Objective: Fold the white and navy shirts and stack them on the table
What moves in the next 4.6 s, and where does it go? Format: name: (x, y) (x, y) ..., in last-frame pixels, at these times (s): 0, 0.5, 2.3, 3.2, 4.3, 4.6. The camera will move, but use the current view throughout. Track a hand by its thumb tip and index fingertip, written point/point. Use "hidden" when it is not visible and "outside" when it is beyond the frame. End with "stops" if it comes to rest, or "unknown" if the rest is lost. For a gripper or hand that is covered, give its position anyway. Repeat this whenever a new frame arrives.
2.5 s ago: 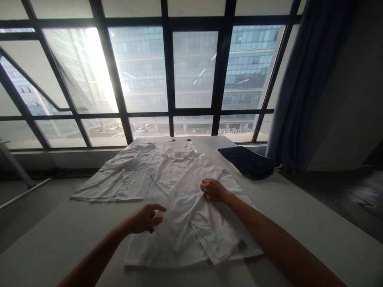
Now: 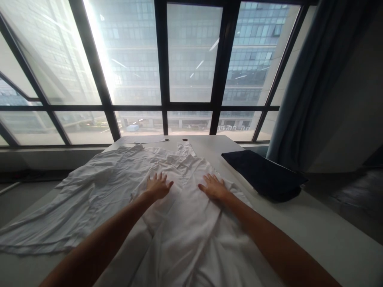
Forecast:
white button-up shirt: (186, 214) (186, 214) hidden (175, 220) (172, 207) (172, 207)
left hand: (172, 181)/(166, 175) (170, 194)/(167, 185) (189, 278)/(190, 246) outside (218, 276)/(218, 232) (218, 270)/(217, 229)

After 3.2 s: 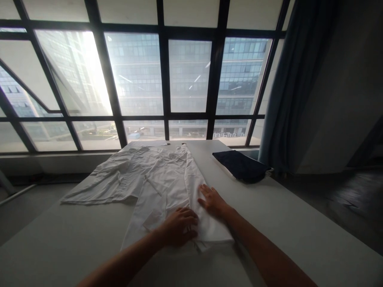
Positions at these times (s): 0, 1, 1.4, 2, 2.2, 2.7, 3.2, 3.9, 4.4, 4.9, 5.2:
white button-up shirt: (177, 195) (174, 189) (174, 189) (174, 189) (174, 189) (175, 198) (180, 200) (186, 202) (186, 202) (184, 197) (184, 197)
left hand: (199, 237)/(201, 229) (201, 213)/(204, 196) (201, 207)/(203, 193) (201, 209)/(203, 193) (201, 211)/(204, 195) (157, 180)/(152, 181) unknown
right hand: (199, 198)/(198, 188) (186, 173)/(187, 168) (185, 163)/(187, 160) (187, 160)/(189, 159) (186, 169)/(188, 166) (189, 183)/(189, 178) (190, 183)/(190, 178) (190, 183)/(190, 178) (190, 183)/(189, 181) (179, 197)/(187, 200) (180, 202)/(190, 207)

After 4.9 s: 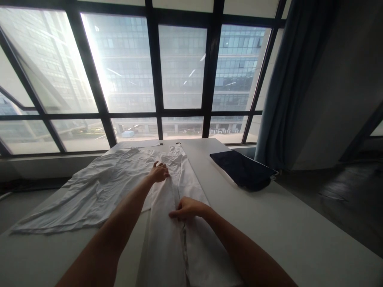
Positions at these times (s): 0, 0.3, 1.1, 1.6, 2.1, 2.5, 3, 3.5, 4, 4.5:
left hand: (170, 174)/(167, 176) (170, 178)/(171, 173) (181, 221)/(177, 206) (181, 222)/(179, 209) (189, 249)/(184, 222) (183, 242)/(182, 220) (170, 206)/(168, 192) (172, 185)/(171, 179) (168, 172)/(165, 166) (169, 206)/(170, 193)
right hand: (169, 217)/(180, 219) (171, 225)/(184, 232) (187, 248)/(197, 247) (189, 253)/(198, 258) (187, 236)/(186, 224) (185, 235)/(184, 211) (183, 206)/(184, 193) (179, 185)/(179, 177) (179, 170)/(181, 165) (196, 186)/(193, 184)

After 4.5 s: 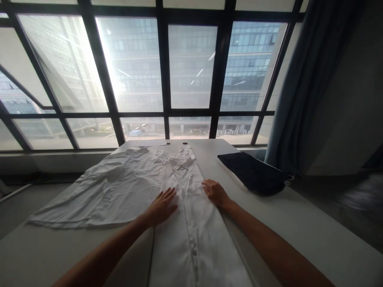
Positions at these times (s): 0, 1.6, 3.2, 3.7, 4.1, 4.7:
white button-up shirt: (189, 215) (183, 186) (190, 211) stops
left hand: (176, 205)/(178, 192) (161, 163)/(161, 169) (163, 226)/(162, 213) unknown
right hand: (204, 187)/(201, 185) (198, 165)/(202, 173) (217, 221)/(223, 223) (203, 181)/(205, 182) (207, 178)/(208, 171) (192, 185)/(197, 176)

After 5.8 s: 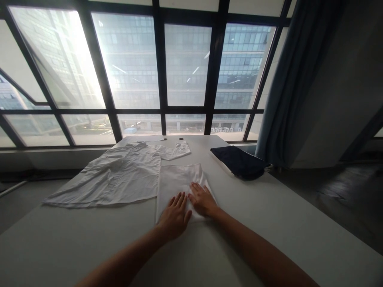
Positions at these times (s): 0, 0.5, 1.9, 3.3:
white button-up shirt: (184, 191) (186, 203) (194, 204) hidden
left hand: (192, 207)/(189, 194) (185, 184)/(186, 181) (185, 207)/(188, 195) (156, 183)/(156, 186)
right hand: (189, 192)/(189, 183) (187, 177)/(189, 173) (201, 181)/(200, 181) unknown

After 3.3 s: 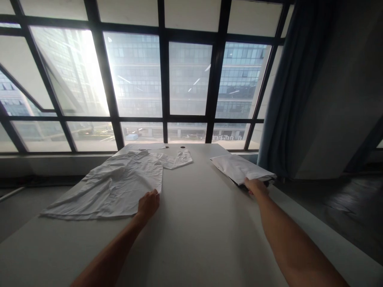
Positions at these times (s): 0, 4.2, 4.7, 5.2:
white button-up shirt: (121, 182) (179, 215) stops
left hand: (157, 195)/(157, 198) (81, 195)/(89, 192) unknown

